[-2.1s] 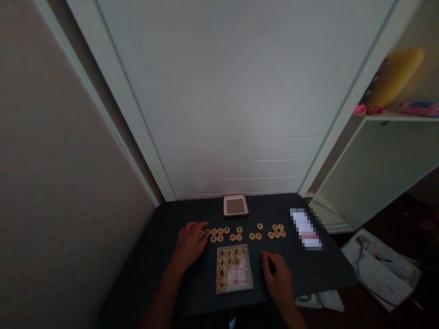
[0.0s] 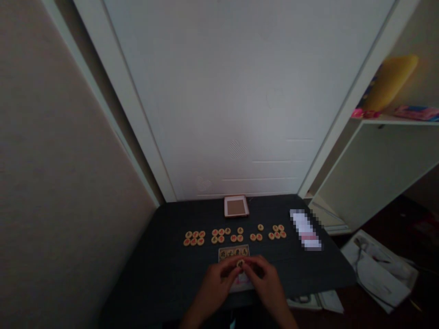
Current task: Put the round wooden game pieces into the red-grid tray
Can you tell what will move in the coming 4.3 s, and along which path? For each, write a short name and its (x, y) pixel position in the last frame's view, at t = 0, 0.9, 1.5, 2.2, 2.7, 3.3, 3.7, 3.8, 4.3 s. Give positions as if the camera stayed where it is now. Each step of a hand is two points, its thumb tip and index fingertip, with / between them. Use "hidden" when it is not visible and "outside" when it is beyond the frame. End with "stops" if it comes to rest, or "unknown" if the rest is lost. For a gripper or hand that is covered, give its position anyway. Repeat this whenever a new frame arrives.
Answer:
round wooden game piece: (241, 264) (243, 265) (239, 264) (238, 262) (241, 262) (254, 256) (253, 262) (253, 261) (250, 256)
left hand: (242, 268)/(247, 258) (244, 270)/(249, 261) (238, 268)/(241, 257) (237, 264)/(239, 257) (239, 265)/(243, 256) (222, 264)/(225, 255) (218, 264)/(222, 259) stops
right hand: (244, 266)/(242, 264) (245, 265)/(242, 262) (241, 268)/(238, 262) (240, 269)/(237, 259) (243, 269)/(240, 258) (256, 258)/(252, 251) (251, 262)/(253, 262) (251, 260)/(251, 261) (250, 261)/(248, 252)

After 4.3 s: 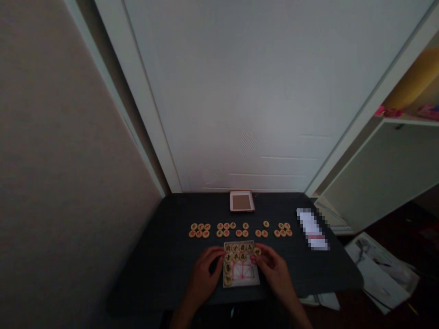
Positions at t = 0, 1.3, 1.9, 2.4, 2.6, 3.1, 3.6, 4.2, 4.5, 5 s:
round wooden game piece: (257, 251) (235, 261) (236, 264) (236, 264) (236, 265) (236, 264) (236, 264) (236, 264) (236, 264) hidden
round wooden game piece: (233, 225) (233, 225) (233, 225) (233, 225) (233, 225) (233, 225) (233, 224) (240, 223) (240, 234) (249, 262)
left hand: (223, 258)/(228, 255) (223, 259)/(228, 255) (223, 259)/(228, 255) (223, 259)/(228, 255) (223, 259)/(228, 255) (219, 240)/(221, 235) (235, 225)/(235, 222) (242, 228)/(243, 221) (244, 242)/(244, 231) (253, 271)/(255, 257)
right hand: (257, 256)/(254, 247) (236, 265)/(234, 266) (239, 266)/(234, 266) (242, 272)/(235, 271) (243, 270)/(236, 269) (271, 252)/(268, 251) (274, 252)/(270, 251) (274, 252)/(270, 251) (274, 254)/(270, 251) (254, 262)/(253, 257)

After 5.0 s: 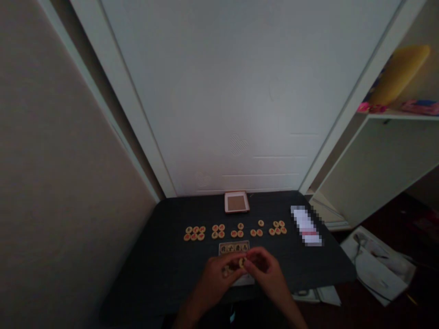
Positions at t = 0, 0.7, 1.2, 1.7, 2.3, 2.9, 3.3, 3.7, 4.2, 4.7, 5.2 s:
left hand: (246, 270)/(248, 257) (249, 265)/(251, 254) (243, 257)/(248, 252) (248, 265)/(250, 254) (247, 264)/(248, 255) (243, 263)/(248, 258) (245, 265)/(249, 259) (244, 266)/(247, 261) (244, 266)/(246, 260) (242, 269)/(246, 263) (241, 271)/(248, 263)
right hand: (246, 262)/(247, 257) (249, 261)/(248, 260) (245, 265)/(244, 257) (247, 260)/(247, 257) (248, 263)/(245, 257) (247, 264)/(245, 257) (250, 264)/(247, 259) (250, 266)/(248, 262) stops

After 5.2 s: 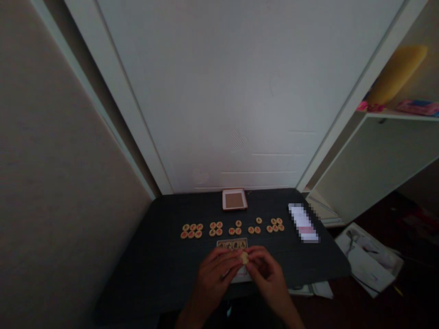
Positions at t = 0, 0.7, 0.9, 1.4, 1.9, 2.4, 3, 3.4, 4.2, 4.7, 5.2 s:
round wooden game piece: (244, 258) (244, 258) (244, 258) (244, 258) (242, 257) (240, 258) (236, 262) stops
left hand: (240, 269)/(246, 261) (239, 268)/(245, 263) (238, 267)/(244, 262) (240, 261)/(243, 255) (243, 264)/(244, 252) (238, 267)/(242, 256) (237, 269)/(241, 265) (222, 262)/(225, 254) (222, 266)/(224, 255) (221, 265)/(223, 255) (189, 227)/(187, 221)
right hand: (249, 266)/(249, 262) (249, 266)/(249, 264) (249, 266)/(248, 262) (248, 260)/(243, 256) (247, 258)/(243, 255) (244, 258)/(242, 259) (254, 256)/(249, 260) (245, 271)/(238, 268) (242, 271)/(235, 264) (243, 268)/(236, 263) (258, 254)/(255, 252)

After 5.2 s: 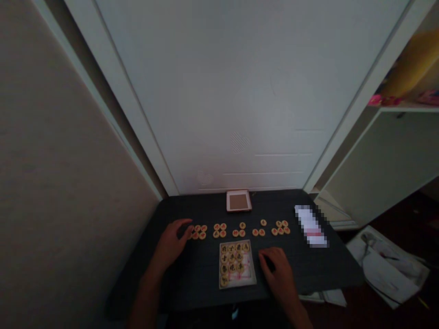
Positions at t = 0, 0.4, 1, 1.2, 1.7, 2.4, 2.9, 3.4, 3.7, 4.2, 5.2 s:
round wooden game piece: (191, 228) (191, 228) (188, 226) (186, 224) (230, 250) (251, 255) (251, 252) (249, 253) (246, 255) (247, 254) (245, 257)
left hand: (193, 228)/(192, 222) (190, 226)/(190, 223) (191, 226)/(190, 224) (190, 224)/(188, 223) (231, 251)/(233, 248) (231, 256)/(234, 252) (220, 260)/(224, 257) (225, 258)/(228, 255) (243, 258)/(245, 255) (245, 257)/(250, 254) (246, 263)/(249, 258)
right hand: (262, 257)/(259, 254) (264, 257)/(261, 254) (264, 256)/(262, 254) (264, 256)/(262, 254) (256, 264)/(253, 256) (252, 257)/(248, 250) (250, 259)/(249, 247) (250, 259)/(247, 249) (246, 260)/(246, 252) (248, 260)/(246, 253) (259, 251)/(256, 250)

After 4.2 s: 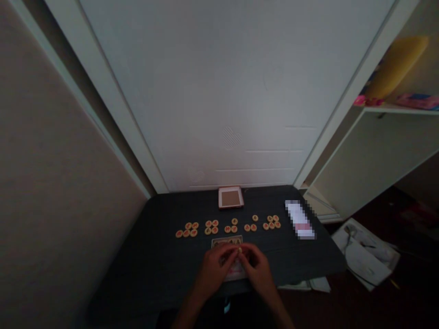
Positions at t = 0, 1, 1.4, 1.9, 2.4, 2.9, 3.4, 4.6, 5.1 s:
left hand: (237, 253)/(242, 250) (238, 258)/(241, 254) (240, 257)/(242, 253) (240, 255)/(240, 251) (240, 255)/(242, 252) (215, 252)/(217, 247) (214, 261)/(216, 253) (213, 261)/(217, 254) (217, 267)/(222, 254)
right hand: (240, 255)/(238, 248) (251, 246)/(248, 245) (251, 247)/(248, 246) (251, 247)/(247, 247) (250, 248)/(246, 249) (246, 254)/(242, 250) (239, 268)/(237, 256) (239, 266)/(236, 254) (238, 266)/(234, 254)

